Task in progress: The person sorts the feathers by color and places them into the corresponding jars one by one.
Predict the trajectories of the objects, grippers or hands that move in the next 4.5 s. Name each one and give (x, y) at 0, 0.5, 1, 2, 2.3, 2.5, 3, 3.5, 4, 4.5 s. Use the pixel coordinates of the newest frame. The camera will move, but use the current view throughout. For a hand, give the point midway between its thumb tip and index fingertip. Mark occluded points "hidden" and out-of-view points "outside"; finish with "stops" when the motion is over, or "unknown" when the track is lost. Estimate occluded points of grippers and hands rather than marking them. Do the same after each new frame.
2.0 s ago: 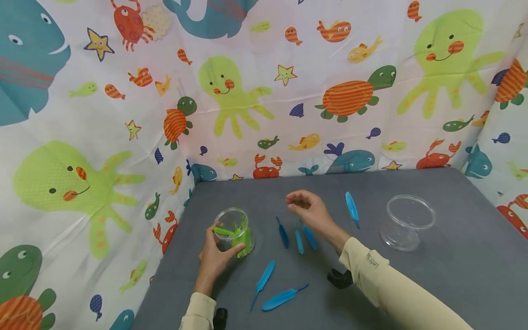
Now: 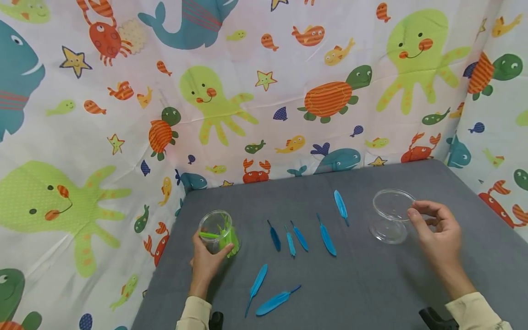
wide clear plastic jar: (392, 216) (392, 216) (388, 218) (379, 218) stops
left hand: (219, 234) (219, 236) (211, 243) (215, 252) (218, 253) (218, 252) (243, 270) (260, 267) (282, 278) (288, 294)
right hand: (412, 207) (407, 204) (392, 208) (379, 211) stops

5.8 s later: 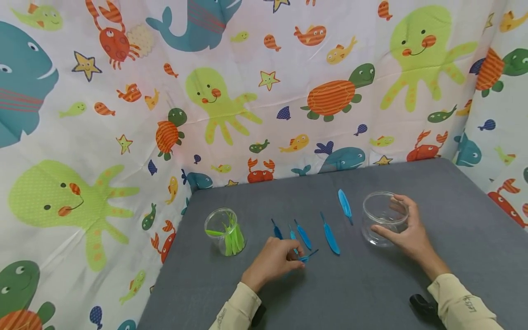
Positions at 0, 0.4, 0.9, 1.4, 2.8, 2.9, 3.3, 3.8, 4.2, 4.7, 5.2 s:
broad blue feather: (301, 258) (309, 239) (321, 223) (333, 205) (380, 197) (380, 197) (380, 196) (378, 225) stops
left hand: (307, 262) (319, 237) (329, 217) (337, 200) (383, 192) (383, 192) (383, 190) (381, 190) (371, 187) (344, 180) (323, 182)

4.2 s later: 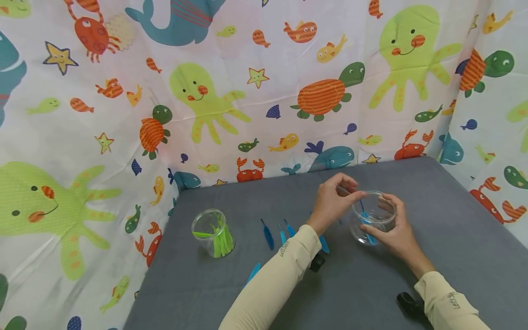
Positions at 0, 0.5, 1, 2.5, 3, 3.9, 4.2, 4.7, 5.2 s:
slender blue feather: (254, 272) (254, 272) (254, 272) (254, 272) (251, 283) (258, 287) (257, 290) (262, 289) (280, 254)
left hand: (361, 189) (335, 183) (314, 184) (259, 264) (255, 276) (263, 286) (259, 288) (260, 287) (282, 259)

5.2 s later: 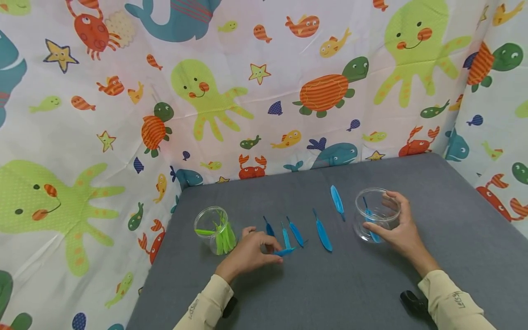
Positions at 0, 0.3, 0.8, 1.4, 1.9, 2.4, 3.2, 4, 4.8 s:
slender blue feather: (282, 252) (296, 240) (308, 217) (324, 197) (348, 182) (360, 183) (372, 217) stops
left hand: (284, 257) (296, 247) (313, 223) (330, 204) (355, 189) (368, 188) (370, 189) (325, 189) (320, 210)

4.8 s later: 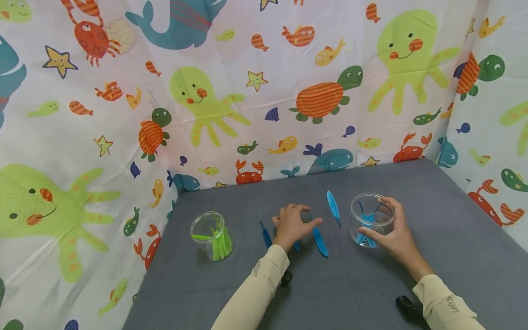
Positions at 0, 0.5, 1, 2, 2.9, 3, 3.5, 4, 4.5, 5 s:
long blue feather: (320, 241) (320, 240) (322, 238) (329, 222) (338, 190) (340, 188) (358, 188) (371, 219) stops
left hand: (316, 214) (318, 226) (325, 233) (325, 224) (341, 197) (344, 196) (361, 195) (365, 197) (358, 195) (354, 196)

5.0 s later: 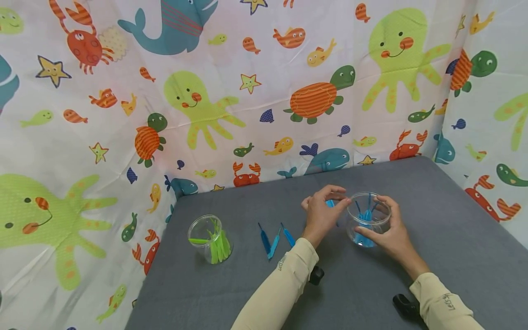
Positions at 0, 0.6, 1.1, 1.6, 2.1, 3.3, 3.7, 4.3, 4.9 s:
small light blue feather: (274, 245) (274, 245) (274, 245) hidden hidden (275, 238) (276, 238) (277, 239) (275, 229)
left hand: (349, 195) (341, 199) (321, 202) (305, 207) (290, 211) (278, 233) (279, 236) (277, 240) (277, 231)

